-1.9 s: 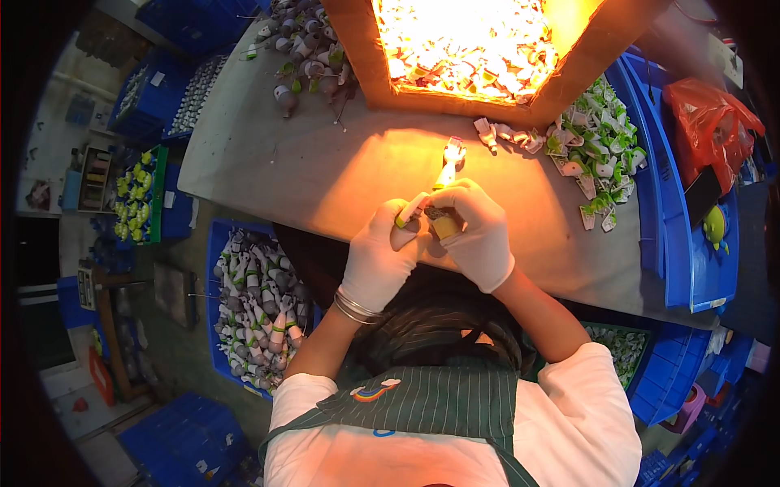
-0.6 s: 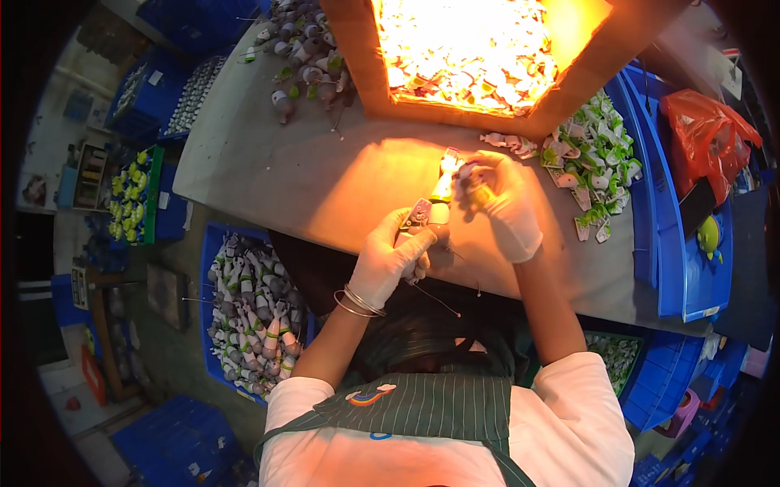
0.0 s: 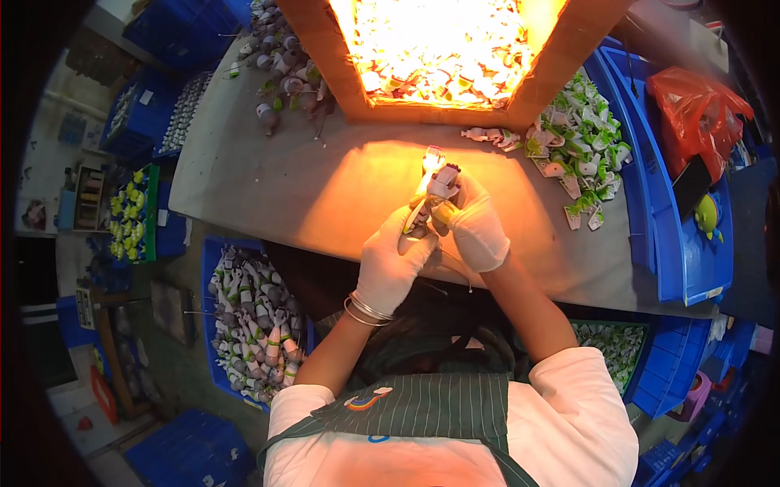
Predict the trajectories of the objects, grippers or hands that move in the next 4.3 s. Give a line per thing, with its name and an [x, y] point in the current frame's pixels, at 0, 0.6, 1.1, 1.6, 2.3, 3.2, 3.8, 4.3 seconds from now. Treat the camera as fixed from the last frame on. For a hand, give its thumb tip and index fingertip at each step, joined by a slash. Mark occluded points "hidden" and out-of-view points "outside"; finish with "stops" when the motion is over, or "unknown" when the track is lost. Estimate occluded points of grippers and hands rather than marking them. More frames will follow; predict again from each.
white, green and grey toy arm: [417, 220] [403, 215] [402, 204] [369, 182] [395, 207] [384, 197] [401, 181] [401, 181]
white, green and grey toy arm: [267, 116] [267, 116] [267, 116] [267, 116] [267, 116] [267, 116] [312, 148] [373, 194]
small white toy hand: [445, 181] [417, 175] [408, 160] [378, 133] [420, 167] [401, 160] [410, 158] [410, 158]
white and green forearm shell: [573, 218] [499, 208] [425, 201] [386, 183] [397, 202] [389, 189] [410, 192] hidden
left hand: [437, 237]/[428, 212] [415, 232]/[408, 214] [420, 226]/[408, 202] [388, 194]/[381, 177] [412, 230]/[401, 202] [400, 194]/[402, 210] [280, 118]/[262, 113] [372, 189]/[386, 180]
right hand: [428, 200]/[429, 185] [568, 220]/[575, 205] [437, 208]/[435, 179] [413, 188]/[403, 171] [394, 206]/[399, 193] [436, 193]/[434, 171] [449, 191]/[451, 168] [406, 160]/[394, 156]

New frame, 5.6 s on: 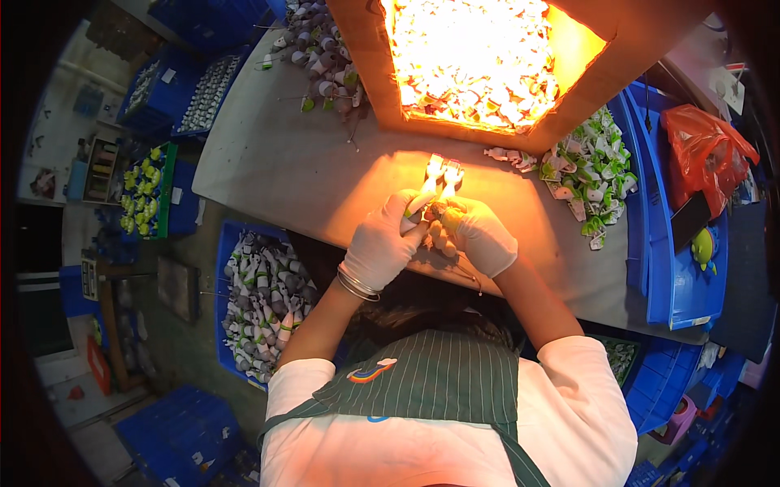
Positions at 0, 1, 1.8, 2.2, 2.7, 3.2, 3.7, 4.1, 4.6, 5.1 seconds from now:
white, green and grey toy arm: [414, 213] [430, 216] [428, 212] [440, 212] [444, 211] [436, 204] [427, 196] [421, 194] [428, 209] [426, 221]
small white toy hand: [496, 153] [496, 153] [489, 170] [492, 174] [475, 180] [456, 165] [443, 153] [438, 152] [456, 168] [457, 219]
white and green forearm shell: hidden hidden hidden [526, 166] [526, 166] [511, 173] [496, 180] [443, 195] [431, 203] [423, 197]
left hand: [426, 225]/[416, 200] [434, 234]/[430, 202] [439, 221]/[437, 209] [454, 218]/[449, 198] [454, 224]/[453, 205] [445, 216]/[445, 207] [442, 206]/[441, 195] [435, 211]/[428, 189] [443, 224]/[429, 192] [424, 229]/[419, 210]
right hand: [435, 212]/[427, 214] [435, 212]/[434, 200] [485, 178]/[497, 165] [480, 186]/[476, 176] [456, 191]/[460, 179] [501, 179]/[499, 163] [488, 183]/[493, 172] [450, 200]/[447, 181] [434, 204]/[434, 186] [464, 187]/[441, 229]

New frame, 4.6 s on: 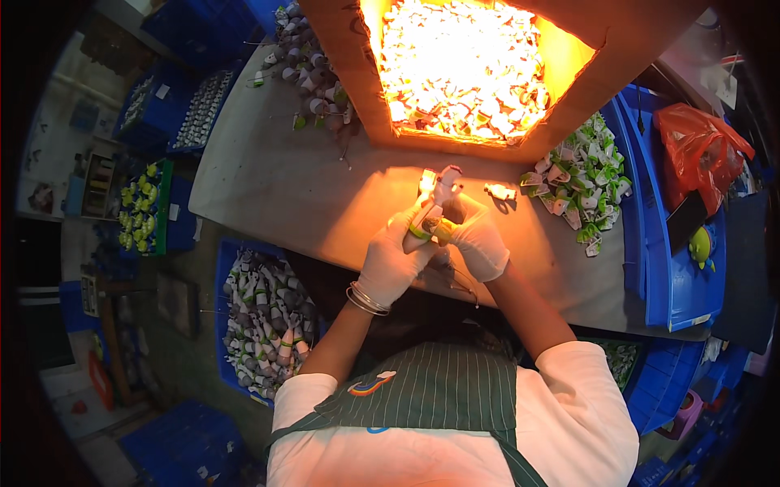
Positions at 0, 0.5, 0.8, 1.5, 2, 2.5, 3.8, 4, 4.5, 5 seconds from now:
white, green and grey toy arm: [422, 225] [419, 238] [408, 260] [396, 206] stops
white, green and grey toy arm: hidden hidden hidden hidden [334, 156] [407, 225] [410, 228] [410, 228] [409, 225] [417, 222]
small white toy hand: [447, 184] [449, 236] [437, 216] [414, 183] stops
white and green forearm shell: [424, 219] [416, 213] [411, 209] [402, 203] [402, 203] hidden hidden hidden hidden hidden
left hand: [436, 240]/[422, 207] [418, 246]/[412, 227] [418, 253]/[421, 257] [378, 163]/[367, 157] [331, 141]/[336, 146] [405, 226]/[415, 216] [416, 240]/[419, 213] [414, 241]/[418, 214] [413, 236]/[414, 210] [432, 236]/[425, 217]
right hand: [427, 220]/[426, 202] [456, 202]/[435, 245] [440, 250]/[433, 238] [477, 212]/[473, 196] [468, 215]/[464, 202] [428, 198]/[415, 184] [437, 218]/[421, 233] [436, 215]/[418, 232] [431, 220]/[425, 226] [427, 211]/[432, 201]

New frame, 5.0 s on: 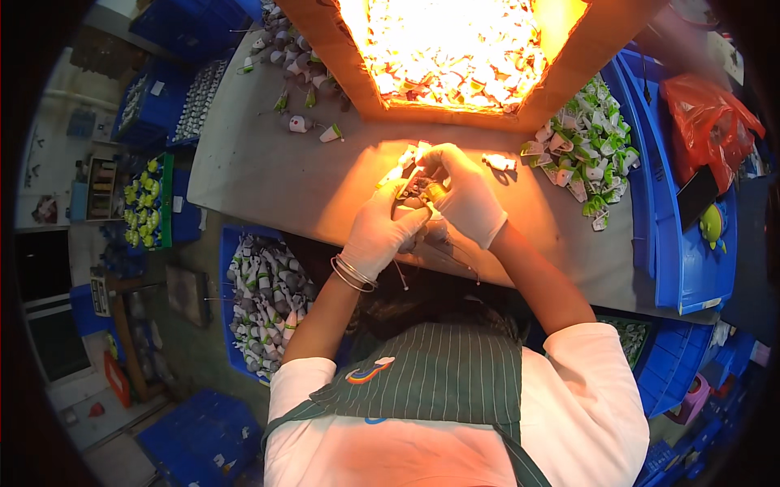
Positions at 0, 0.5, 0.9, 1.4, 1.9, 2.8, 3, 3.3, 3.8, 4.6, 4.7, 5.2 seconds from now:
white, green and grey toy arm: [411, 197] [412, 201] [405, 198] [424, 200] [431, 200] [416, 192] [426, 192] [428, 186] [415, 191] [419, 205] [416, 212] [413, 224]
small white toy hand: [497, 162] [491, 163] [462, 145] [445, 168] [460, 165] [429, 151] [443, 151] [452, 146] [429, 151] [440, 172] [438, 186] [438, 224]
white and green forearm shell: hidden hidden hidden hidden hidden [507, 181] [499, 183] [446, 186] [442, 188] [422, 199] [414, 195] [375, 174]
left hand: [427, 211]/[419, 192] [428, 210]/[428, 195] [417, 203]/[418, 191] [437, 217]/[437, 200] [442, 213]/[431, 190] [429, 207]/[418, 187] [440, 207]/[430, 183] [444, 201]/[426, 173] [428, 212]/[417, 186] [435, 227]/[422, 202] [431, 228]/[419, 208] [417, 237]/[411, 223]
right hand: [421, 186]/[425, 174] [487, 174]/[494, 167] [466, 153]/[464, 138] [435, 178]/[438, 163] [449, 183]/[452, 163] [526, 175]/[520, 164] [505, 186]/[499, 175] [455, 195]/[449, 180] [446, 189]/[437, 168] [409, 207]/[413, 181] [415, 210]/[416, 188] [427, 228]/[428, 228]

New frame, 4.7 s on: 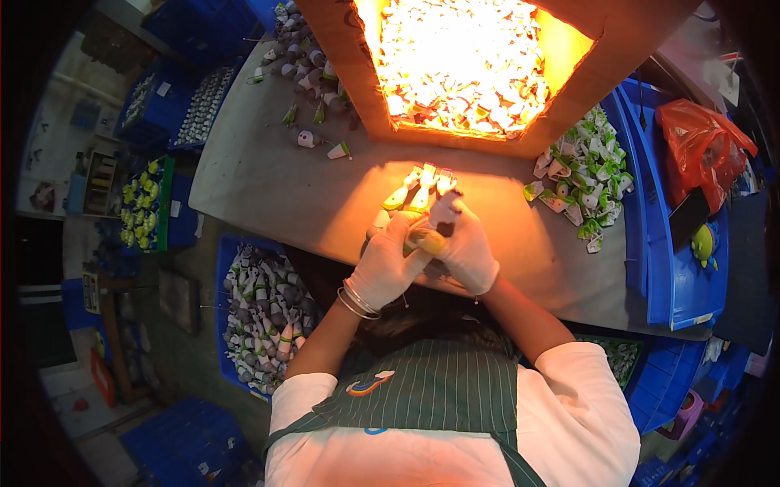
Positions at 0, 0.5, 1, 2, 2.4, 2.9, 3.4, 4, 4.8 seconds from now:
white, green and grey toy arm: [441, 192] [441, 192] [441, 192] [406, 214] [216, 334] hidden hidden hidden hidden
white, green and grey toy arm: [419, 201] [419, 201] [419, 201] [395, 213] [235, 331] hidden hidden hidden hidden
white, green and grey toy arm: [394, 202] [394, 202] [394, 202] [401, 208] [272, 304] hidden hidden hidden hidden
white, green and grey toy arm: [422, 231] [420, 242] [349, 182] [402, 209] [278, 293] [247, 343] hidden hidden hidden
white, green and grey toy arm: [307, 139] [307, 139] [307, 139] [307, 139] [307, 139] [307, 139] [307, 139] [390, 214] [402, 233]
small white toy hand: [428, 175] [428, 175] [428, 175] [413, 179] [256, 261] hidden hidden hidden hidden
small white toy hand: [446, 207] [445, 243] [367, 155] [290, 228] [264, 255] hidden hidden hidden hidden
white and green forearm shell: [421, 214] [384, 193] [353, 175] hidden hidden hidden hidden hidden hidden
white and green forearm shell: [339, 150] [339, 150] [339, 150] [339, 150] [339, 150] [339, 150] [339, 150] [422, 180] [415, 219]
left hand: [435, 247]/[424, 228] [423, 255]/[418, 241] [366, 183]/[370, 183] [425, 214]/[414, 190] [281, 297]/[281, 264] [253, 340]/[236, 341] [275, 220]/[263, 208] [394, 209]/[402, 200] [413, 240]/[396, 212]
right hand: [423, 229]/[423, 208] [433, 247]/[433, 247] [457, 226]/[463, 195] [436, 227]/[446, 189] [312, 289]/[300, 250] [279, 340]/[271, 332] [346, 274]/[335, 259] [428, 185]/[413, 188] [423, 209]/[421, 215]

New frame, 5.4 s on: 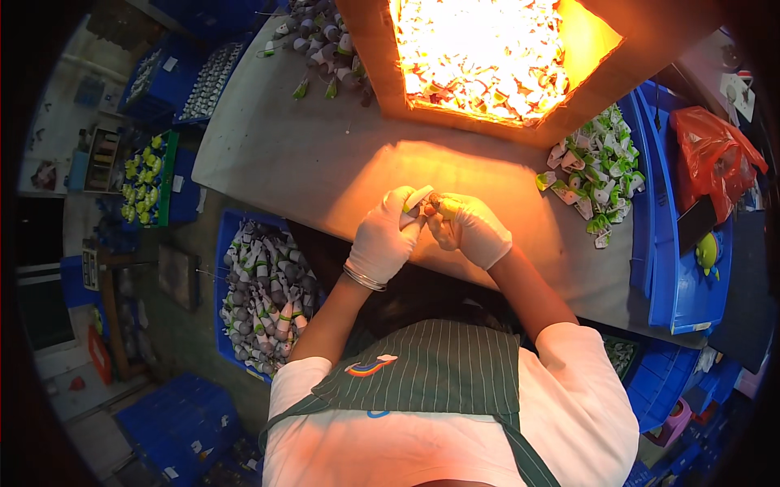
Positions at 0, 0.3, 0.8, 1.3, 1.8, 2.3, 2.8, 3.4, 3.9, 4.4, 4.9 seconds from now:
white, green and grey toy arm: [413, 208] [411, 208] [418, 199] [413, 198] [408, 203] [408, 206] [417, 213] [432, 217] [433, 216] [446, 207] [445, 206]
small white toy hand: hidden hidden hidden hidden hidden hidden [484, 236] [464, 211] [463, 193] [469, 181] [462, 173]
handful of white toy hands: hidden hidden hidden hidden hidden [466, 84] [476, 156] stops
white and green forearm shell: [418, 198] [415, 198] [417, 194] [419, 187] [414, 190] [414, 194] [421, 202] [436, 209] [435, 210] [443, 201] [446, 201]
left hand: [419, 217]/[415, 192] [419, 220]/[411, 196] [423, 212]/[414, 185] [424, 202]/[421, 185] [421, 205]/[419, 191] [422, 211]/[421, 199] [432, 217]/[431, 216] [444, 229]/[441, 211] [443, 235]/[438, 209] [447, 224]/[442, 194] [451, 221]/[448, 213]
right hand: [435, 199]/[427, 208] [428, 200]/[429, 194] [428, 195]/[427, 179] [469, 25]/[473, 24] [454, 8]/[457, 10] [461, 87]/[455, 75] [507, 192]/[510, 183] [466, 219]/[462, 203] [450, 211]/[452, 185] [456, 193]/[461, 179] [532, 180]/[526, 171]

